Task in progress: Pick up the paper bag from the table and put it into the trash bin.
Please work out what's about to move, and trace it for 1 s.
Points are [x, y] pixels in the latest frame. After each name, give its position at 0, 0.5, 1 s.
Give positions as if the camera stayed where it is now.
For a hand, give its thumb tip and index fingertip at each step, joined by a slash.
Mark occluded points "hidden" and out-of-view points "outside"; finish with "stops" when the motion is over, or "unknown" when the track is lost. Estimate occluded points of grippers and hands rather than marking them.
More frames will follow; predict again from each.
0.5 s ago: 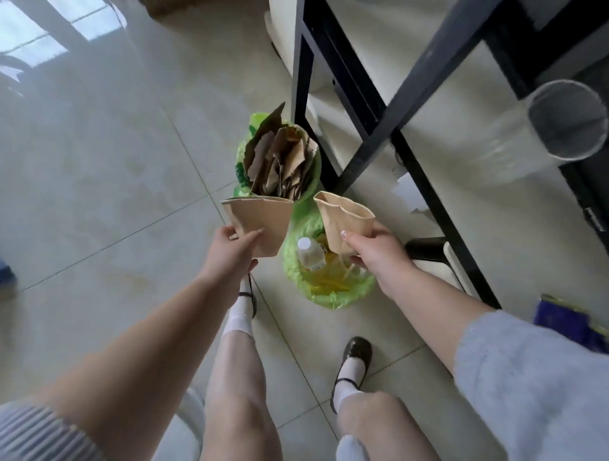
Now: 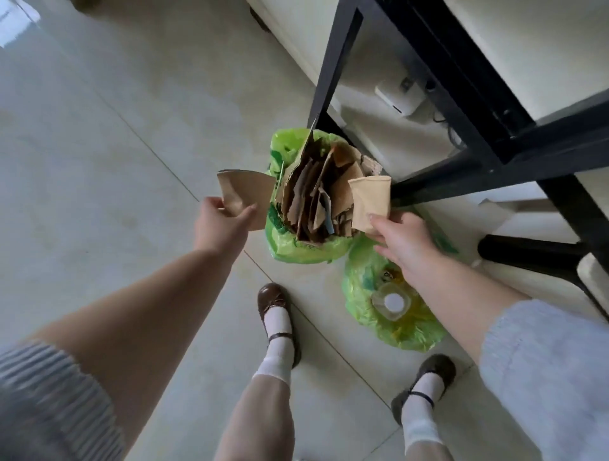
flat brown paper bag: [246, 197] [277, 165] [299, 160]
small tan paper bag: [370, 202] [330, 197] [331, 179]
left hand: [253, 200]/[231, 199] [285, 184]/[262, 175] [305, 168]/[292, 164]
right hand: [367, 216]/[376, 217] [325, 206]/[337, 203] [320, 186]/[332, 193]

